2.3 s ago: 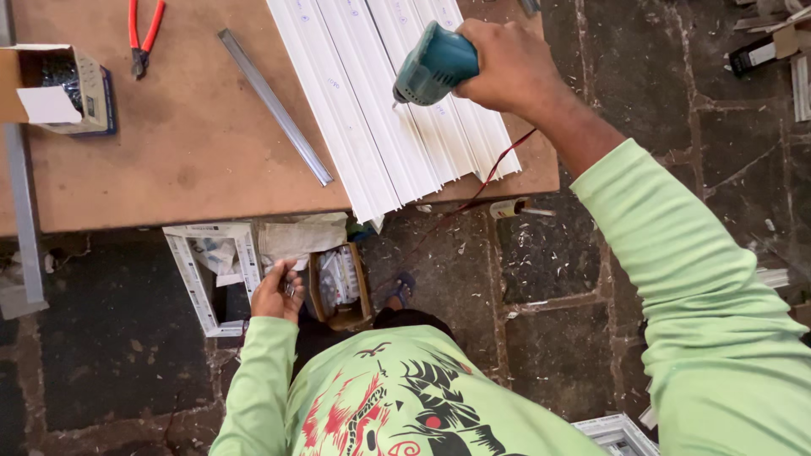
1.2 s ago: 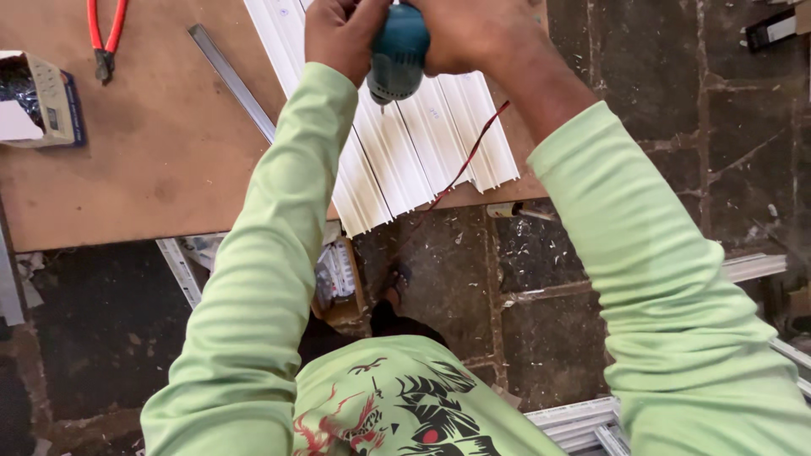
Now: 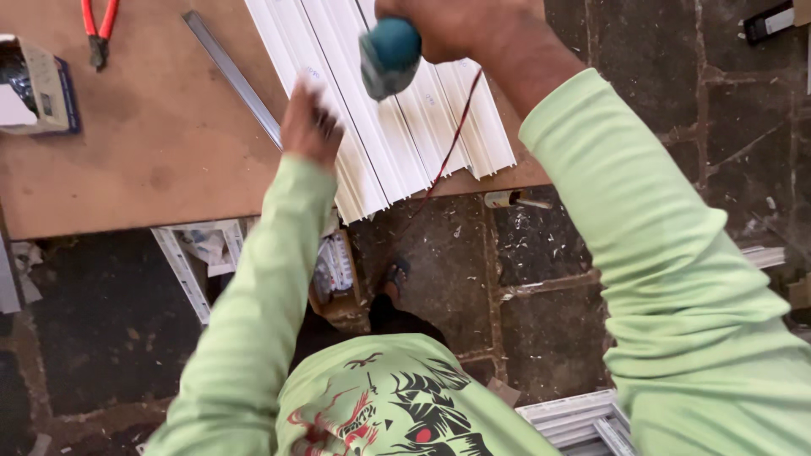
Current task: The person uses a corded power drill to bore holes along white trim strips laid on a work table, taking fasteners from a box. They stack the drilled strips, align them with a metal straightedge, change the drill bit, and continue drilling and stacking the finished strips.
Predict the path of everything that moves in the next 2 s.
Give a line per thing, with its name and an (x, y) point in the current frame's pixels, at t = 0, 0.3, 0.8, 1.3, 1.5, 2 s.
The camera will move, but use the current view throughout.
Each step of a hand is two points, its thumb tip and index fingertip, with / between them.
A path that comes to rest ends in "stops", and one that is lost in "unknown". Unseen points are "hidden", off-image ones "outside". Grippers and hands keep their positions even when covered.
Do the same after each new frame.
teal corded power drill: (412, 60) (416, 65) (482, 194) (470, 238) (466, 244) (482, 239)
left hand: (310, 78)/(322, 88) (303, 231)/(307, 220) (306, 203)/(320, 201) (306, 203)/(310, 198) (305, 200)/(309, 195) (318, 190)/(326, 194)

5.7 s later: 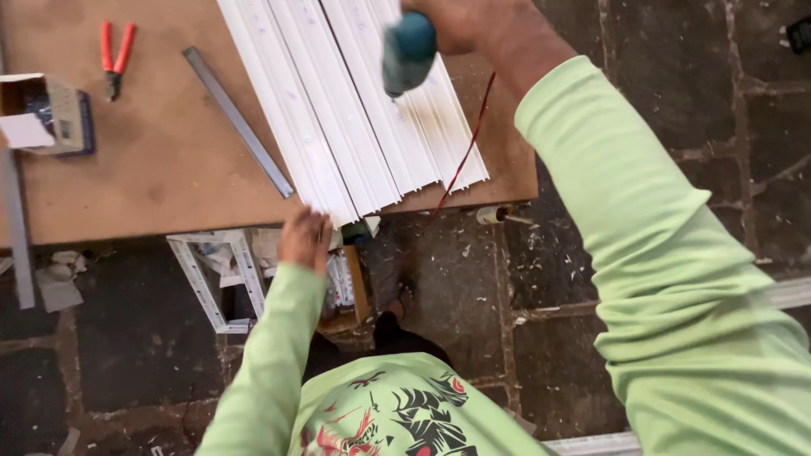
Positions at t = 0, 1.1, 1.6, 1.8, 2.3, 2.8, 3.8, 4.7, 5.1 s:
teal corded power drill: (409, 51) (467, 195) (502, 215) (502, 214) (497, 173) (478, 53) (456, 53) (444, 63) (447, 57)
handful of small screws: hidden hidden (377, 221) (374, 222) (384, 218) (346, 296) hidden hidden hidden
left hand: (307, 212)/(310, 201) (307, 187)/(309, 181) (353, 202)/(361, 204) (354, 203)/(361, 204) (371, 196)/(380, 193) (330, 280)/(340, 273) (376, 148)/(377, 147) (427, 30)/(425, 38) (427, 26)/(425, 33)
right hand: (437, 39)/(413, 20) (484, 232)/(493, 204) (529, 248)/(533, 222) (530, 245)/(532, 222) (530, 202)/(533, 167) (506, 78)/(504, 27) (484, 76)/(482, 37) (476, 70)/(460, 34) (481, 58)/(460, 28)

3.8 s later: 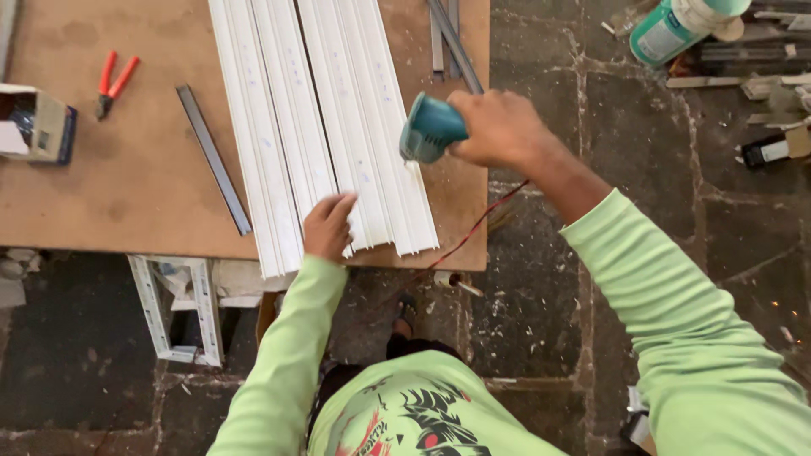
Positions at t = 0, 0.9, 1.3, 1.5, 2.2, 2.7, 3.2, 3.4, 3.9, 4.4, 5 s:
teal corded power drill: (433, 127) (424, 121) (425, 117) (420, 118) (422, 120) (417, 123) (414, 135) (424, 161) (360, 190) (256, 217) (186, 209)
left hand: (351, 197)/(354, 196) (411, 103)/(409, 108) (411, 99)/(409, 105) (407, 99)/(406, 104) (407, 101)/(405, 107) (398, 103)/(395, 109) (339, 214)/(349, 225) (297, 329)/(306, 328) (408, 292)/(383, 265) (340, 303)/(318, 294) (234, 297)/(217, 279)
right hand: (456, 150)/(458, 116) (450, 144)/(439, 111) (454, 135)/(439, 106) (452, 131)/(436, 106) (452, 133)/(434, 104) (444, 130)/(426, 107) (440, 122)/(422, 120) (450, 151)/(434, 147) (397, 218)/(393, 182) (311, 246)/(306, 243) (310, 286)/(308, 295)

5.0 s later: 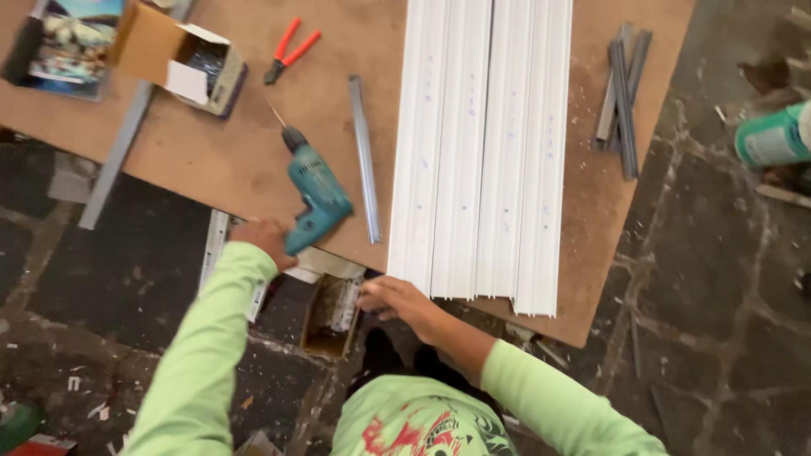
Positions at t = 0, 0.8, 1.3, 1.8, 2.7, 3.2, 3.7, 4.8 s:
teal corded power drill: (317, 194) (297, 185) stops
white trim strip: (545, 133) (545, 133) (545, 133) (548, 179) (545, 162) (600, 256) (749, 359) (592, 198)
right hand: (376, 284)/(365, 288) (515, 426)/(503, 416) (489, 331)/(506, 301) (503, 304)/(509, 278) (465, 274)/(502, 241) outside/(590, 427) outside (484, 327)/(485, 315)

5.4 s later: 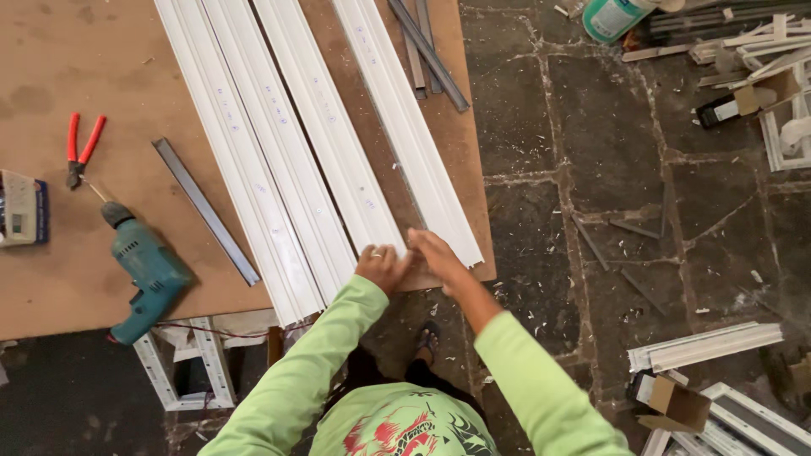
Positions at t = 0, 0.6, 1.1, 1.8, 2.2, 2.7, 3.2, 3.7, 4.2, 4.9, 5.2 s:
white trim strip: (329, 120) (436, 222) (564, 158) (361, 152) (375, 141) (360, 121) stops
white trim strip: (272, 133) (272, 133) (272, 133) (272, 133) (272, 133) (283, 145) (292, 142) (450, 226) (489, 69) (310, 133) (308, 135)
left hand: (400, 261)/(408, 247) (375, 203)/(441, 174) (535, 189)/(535, 117) (357, 151)/(307, 151) (367, 167)/(355, 155) (302, 260)/(298, 250) (283, 222)/(283, 193) (385, 208)/(443, 165) (583, 72)/outside (328, 118)/(268, 120) (287, 158)/(231, 134)
right hand: (413, 234)/(410, 234) (583, 384)/(580, 351) (597, 291)/(609, 278) (411, 277)/(410, 259) (412, 263)/(411, 253) (357, 268)/(363, 271) (386, 284)/(398, 275) (682, 432)/(690, 420) (418, 271)/(441, 244) (418, 331)/(415, 321) (402, 282)/(395, 281)

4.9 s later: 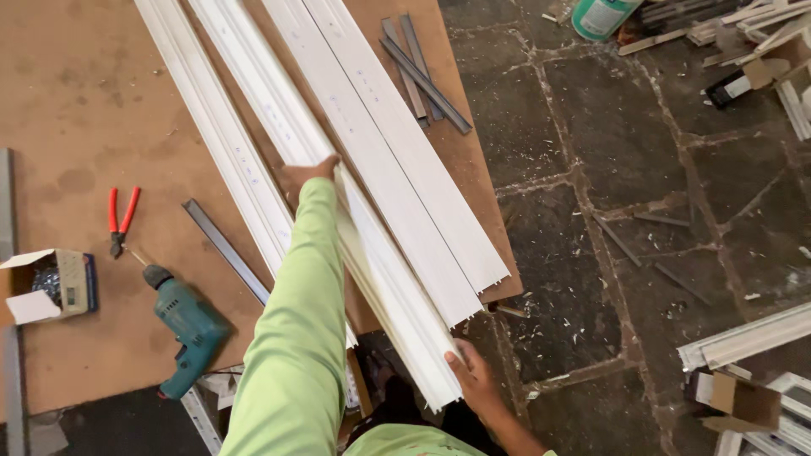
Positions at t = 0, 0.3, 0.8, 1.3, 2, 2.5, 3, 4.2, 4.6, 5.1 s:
white trim strip: (231, 146) (231, 146) (245, 192) (336, 207) (350, 92) (264, 164) (269, 196) (274, 231) stops
short grey metal channel: (426, 85) (426, 85) (426, 85) (426, 85) (426, 85) (426, 85) (426, 85) (426, 85) (429, 97) (490, 147)
left hand: (338, 156)/(282, 166) (304, 199)/(250, 184) (324, 223)/(254, 197) (329, 223)/(293, 191) (409, 96)/(379, 23) (258, 70)/(200, 80) (283, 151)/(231, 165) (307, 384)/(283, 370) (360, 452)/(338, 441) (385, 378)/(376, 355)
right hand: (452, 353)/(448, 343) (429, 305)/(423, 305) (422, 359)/(430, 329) (480, 354)/(484, 295) (484, 300)/(503, 270) (360, 361)/(371, 318) (380, 355)/(390, 329) (450, 156)/(459, 144) (442, 149)/(446, 131) (469, 177)/(483, 173)

